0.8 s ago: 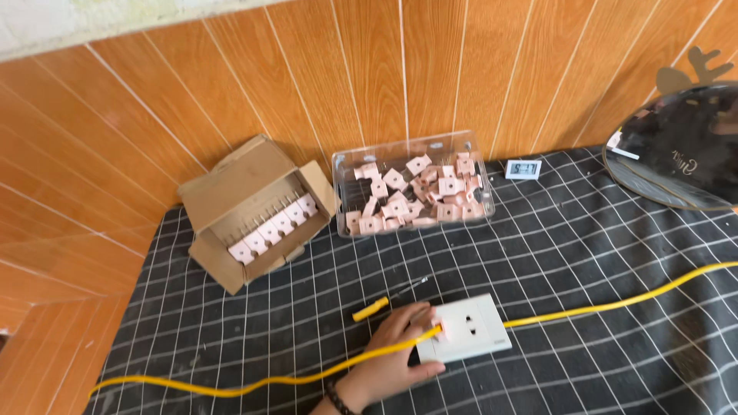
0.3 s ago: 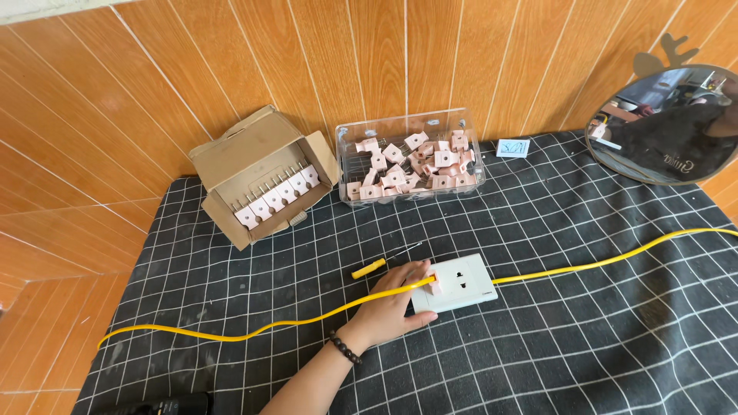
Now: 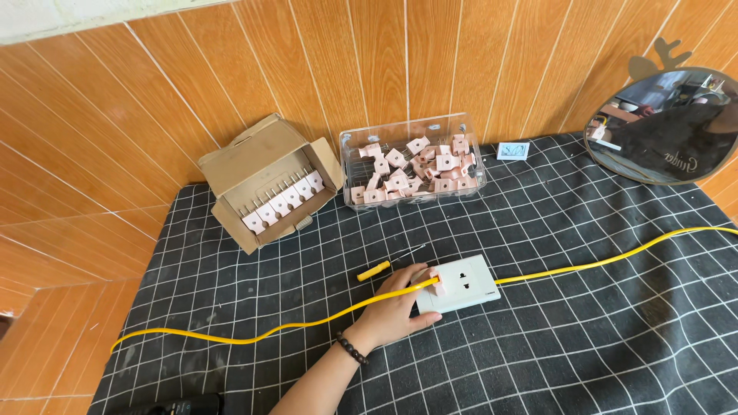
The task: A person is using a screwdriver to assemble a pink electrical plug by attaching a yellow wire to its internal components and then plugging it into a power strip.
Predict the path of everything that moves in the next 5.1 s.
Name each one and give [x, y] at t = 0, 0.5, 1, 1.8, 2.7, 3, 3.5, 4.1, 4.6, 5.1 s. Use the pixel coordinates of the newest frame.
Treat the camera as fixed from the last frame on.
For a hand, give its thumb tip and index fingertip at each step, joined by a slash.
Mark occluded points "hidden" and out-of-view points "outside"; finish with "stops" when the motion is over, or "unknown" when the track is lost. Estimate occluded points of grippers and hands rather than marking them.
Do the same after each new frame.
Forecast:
pink plug with yellow wire: [438, 284] [438, 284] [438, 284] [438, 284] [438, 284] [438, 284] [438, 284] [446, 280] [469, 274] [459, 276]
left hand: [437, 316]/[434, 271] [434, 321]/[433, 271] [435, 319]/[428, 268] [435, 319]/[426, 266] [436, 319]/[425, 264] [436, 320]/[421, 261] [435, 320]/[425, 266] [445, 290]/[446, 269] [474, 281]/[474, 267] [442, 314]/[433, 264]
right hand: outside/[594, 385] [520, 329]/[493, 288] [453, 319]/[446, 255] [451, 319]/[445, 254] [453, 318]/[444, 254] [453, 319]/[445, 255] [453, 319]/[444, 256] [453, 317]/[449, 246] [452, 315]/[463, 238] [453, 317]/[458, 240]

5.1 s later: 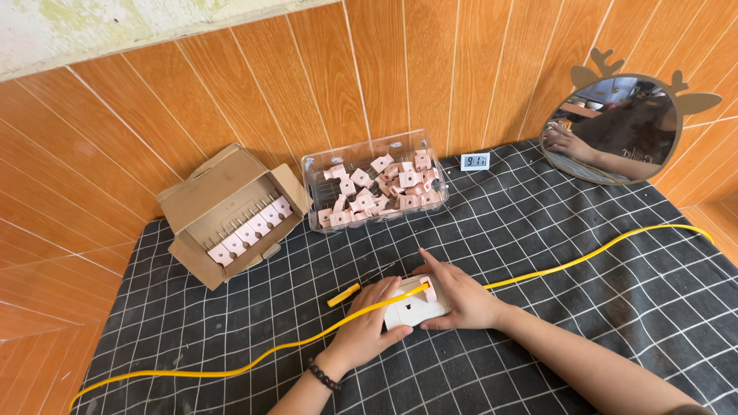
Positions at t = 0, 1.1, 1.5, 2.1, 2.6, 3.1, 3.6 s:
right hand: [422, 331]/[420, 253] [427, 326]/[415, 274] [427, 325]/[415, 274] [428, 326]/[416, 267] [428, 326]/[416, 267] [427, 325]/[413, 272] [427, 325]/[415, 262]

